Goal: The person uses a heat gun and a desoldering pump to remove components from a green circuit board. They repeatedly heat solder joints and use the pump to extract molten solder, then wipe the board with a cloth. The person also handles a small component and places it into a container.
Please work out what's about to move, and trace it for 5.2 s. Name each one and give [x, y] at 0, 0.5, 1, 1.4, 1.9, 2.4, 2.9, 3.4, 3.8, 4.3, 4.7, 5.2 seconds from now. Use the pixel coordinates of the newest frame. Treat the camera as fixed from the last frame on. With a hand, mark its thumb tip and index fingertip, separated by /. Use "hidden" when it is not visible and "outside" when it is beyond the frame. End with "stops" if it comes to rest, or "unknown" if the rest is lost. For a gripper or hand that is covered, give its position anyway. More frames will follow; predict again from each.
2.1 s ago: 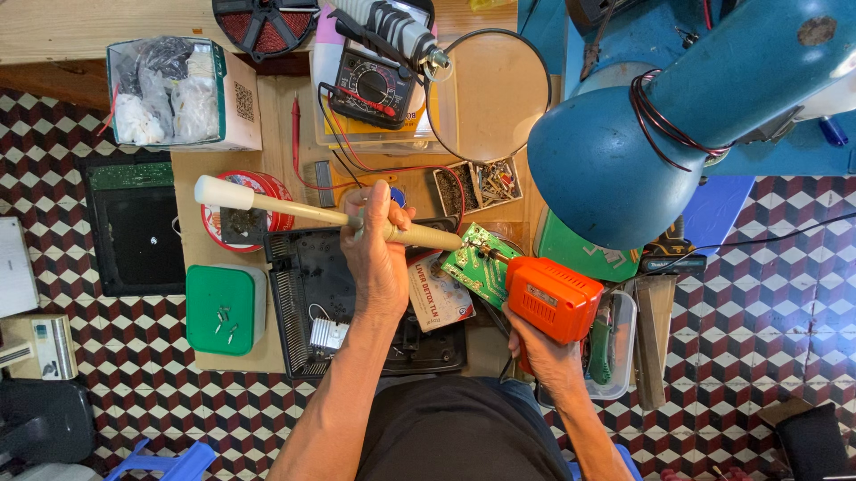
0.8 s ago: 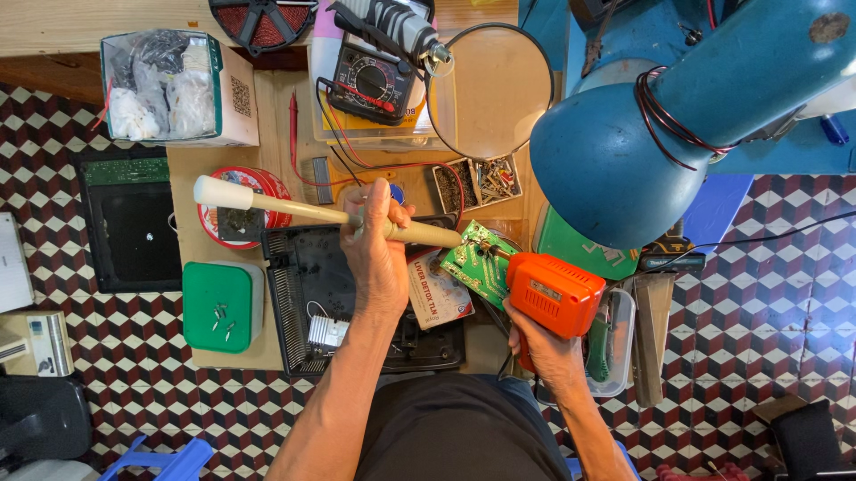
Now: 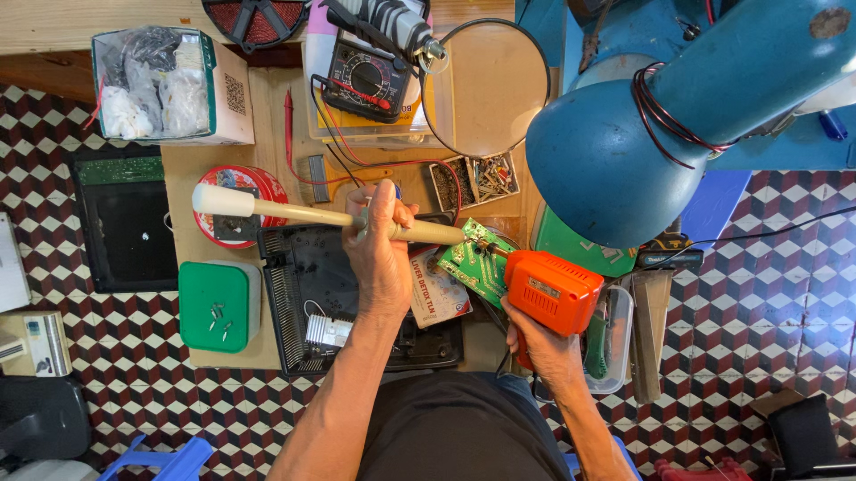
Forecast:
beige desoldering pump with white cap: [348, 220] [348, 222] [349, 222] [354, 231] [343, 229] [258, 262] [294, 259] [326, 271] [335, 262] [317, 273] [439, 348] [480, 436]
orange soldering gun: [550, 293] [548, 291] [549, 292] [549, 291] [564, 297] [670, 370] [650, 369] [611, 329] [604, 324] [603, 328] [608, 348] [608, 348]
left hand: [385, 192]/[383, 196] [392, 196]/[387, 199] [399, 196]/[393, 201] [407, 200]/[402, 210] [395, 199]/[390, 206] [284, 232]/[294, 230] [286, 224]/[294, 229] [327, 246]/[324, 231] [334, 244]/[330, 226] [314, 247]/[322, 240] [448, 352]/[459, 311] [478, 438]/[456, 423]
right hand: [509, 306]/[508, 313] [509, 304]/[507, 309] [509, 305]/[507, 310] [508, 304]/[507, 306] [516, 307]/[519, 303] [611, 352]/[619, 336] [631, 379]/[662, 378] [608, 356]/[646, 347] [595, 353]/[635, 340] [597, 356]/[637, 341] [714, 369]/[677, 334] [554, 462]/[538, 436]

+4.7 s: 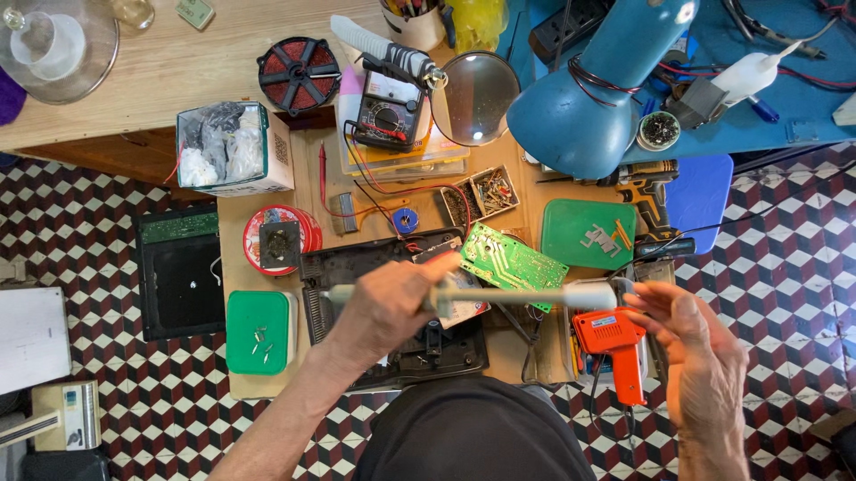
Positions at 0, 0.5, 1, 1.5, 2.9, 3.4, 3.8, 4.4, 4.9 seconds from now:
beige desoldering pump with white cap: [441, 295] [490, 398] [540, 404] [552, 409] [564, 377] [581, 350] stops
left hand: [450, 302]/[453, 260] [487, 396]/[466, 381] [519, 402]/[515, 388] [539, 409]/[531, 402] [568, 371]/[580, 355] [519, 283]/[510, 246] [508, 268]/[521, 254] [506, 268]/[513, 259] [492, 262]/[502, 261]
right hand: [681, 305]/[653, 290] [560, 418]/[546, 402] [590, 402]/[573, 389] [591, 376]/[578, 389] [576, 387]/[582, 362] [601, 382]/[597, 365] stops

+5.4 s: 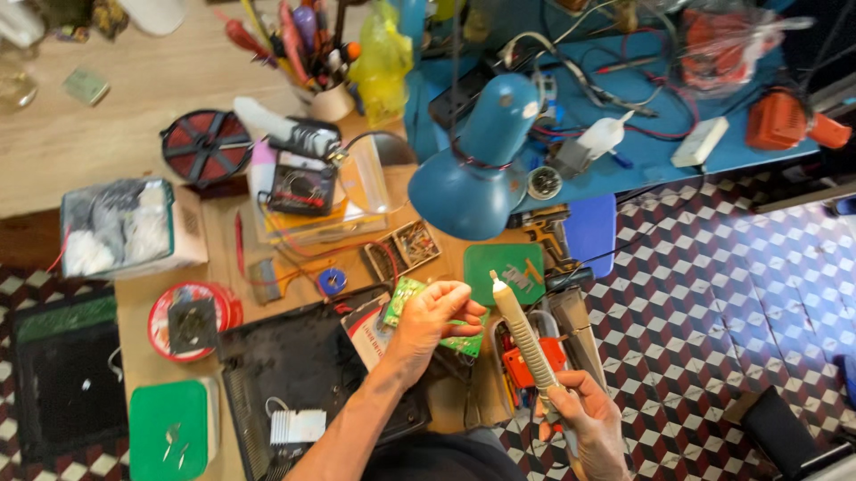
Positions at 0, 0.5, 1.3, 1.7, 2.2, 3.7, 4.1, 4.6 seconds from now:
beige desoldering pump with white cap: [539, 365] [564, 359] [556, 359] [529, 397] [325, 347] [355, 339] [359, 341] [365, 338]
orange soldering gun: [538, 362] [538, 362] [538, 362] [538, 362] [553, 380] [489, 365] [484, 356] [483, 353]
left hand: [460, 289]/[471, 294] [559, 184]/[556, 190] [557, 188]/[550, 194] [545, 412]/[583, 371] [355, 357]/[349, 349] [382, 339]/[374, 336] [384, 340]/[376, 337] [389, 339]/[380, 337]
right hand: [558, 386]/[551, 380] [577, 373]/[566, 374] [571, 375]/[558, 376] [549, 420]/[548, 408] [567, 401]/[595, 385] [447, 382]/[456, 386] [448, 367]/[458, 364] [451, 365]/[459, 365]

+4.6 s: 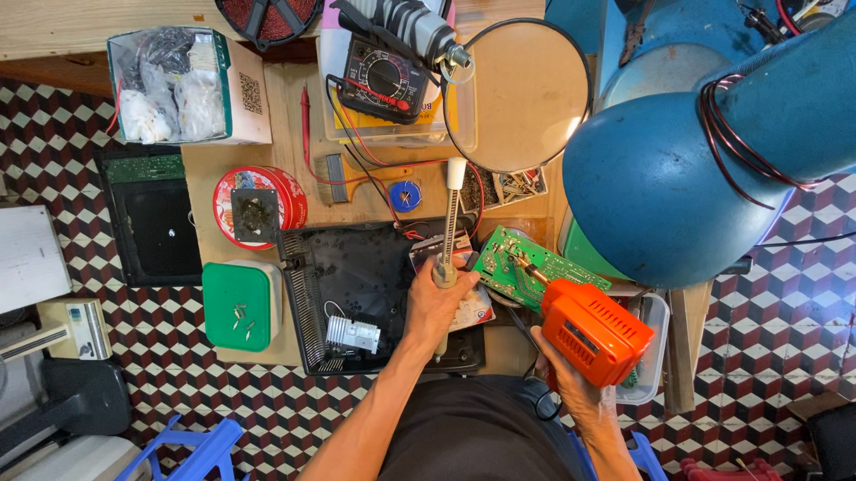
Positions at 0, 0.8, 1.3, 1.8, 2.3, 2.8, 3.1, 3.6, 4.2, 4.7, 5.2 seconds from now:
beige desoldering pump with white cap: [445, 267] [370, 271] [347, 280] [334, 282] [352, 278] [357, 274] [353, 275] [353, 265] [346, 261] [354, 259] [354, 265]
orange soldering gun: [594, 331] [599, 326] [595, 319] [592, 318] [594, 317] [591, 319] [586, 317] [613, 322] [822, 259] [810, 255] [795, 248]
left hand: [475, 277]/[463, 269] [396, 266]/[394, 253] [359, 259]/[377, 257] [354, 264]/[363, 258] [386, 262]/[384, 255] [392, 260]/[384, 251] [392, 255]/[385, 253] [388, 242]/[383, 239] [374, 233]/[375, 240] [381, 231]/[381, 240] [384, 238]/[382, 243]
right hand: [545, 328]/[553, 328] [543, 335]/[545, 335] [538, 334]/[541, 330] [536, 333]/[544, 327] [537, 331]/[545, 326] [534, 330]/[540, 327] [531, 329]/[537, 325] [568, 330]/[565, 325] [784, 246]/[769, 245] [775, 236]/[754, 233] [766, 233]/[738, 228]

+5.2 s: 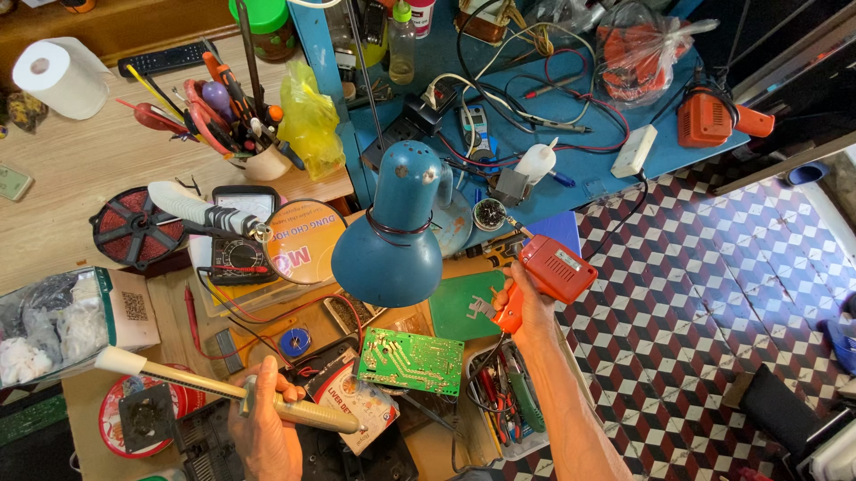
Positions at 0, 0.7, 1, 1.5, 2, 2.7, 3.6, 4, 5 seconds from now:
beige desoldering pump with white cap: [246, 394] [221, 398] [220, 400] [218, 407] [231, 403] [240, 396] [250, 388] [238, 374] [243, 371]
orange soldering gun: [554, 270] [477, 339] [450, 364] stops
left hand: [265, 363]/[267, 370] [204, 383]/[233, 369] [220, 379]/[244, 375] [219, 388]/[253, 377] [226, 386]/[255, 380] [204, 390]/[260, 374] [245, 362]/[263, 360] [253, 346]/[257, 350] [245, 346]/[261, 347]
right hand: [517, 267]/[511, 271] [437, 362]/[442, 356] [413, 391]/[423, 382] [410, 390]/[418, 381] [411, 387]/[420, 380] [411, 384]/[419, 379] [409, 386]/[419, 379] [411, 386]/[419, 384] [411, 389]/[419, 389]

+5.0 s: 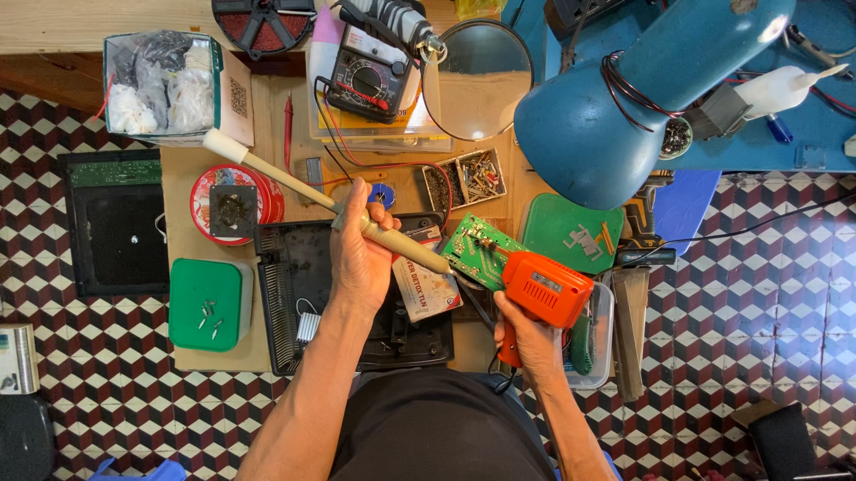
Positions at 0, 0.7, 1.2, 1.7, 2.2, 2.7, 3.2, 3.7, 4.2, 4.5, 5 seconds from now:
beige desoldering pump with white cap: [345, 212] [343, 212] [343, 213] [343, 212] [343, 212] [344, 211] [344, 211] [345, 211] [346, 208] [345, 208] [346, 192]
left hand: [356, 186]/[367, 194] [354, 186]/[365, 197] [354, 188]/[364, 197] [355, 188]/[366, 197] [355, 186]/[366, 194] [356, 187]/[366, 195] [357, 186]/[366, 197] [357, 185]/[366, 195] [358, 182]/[368, 194] [358, 184]/[367, 195] [372, 167]/[373, 182]

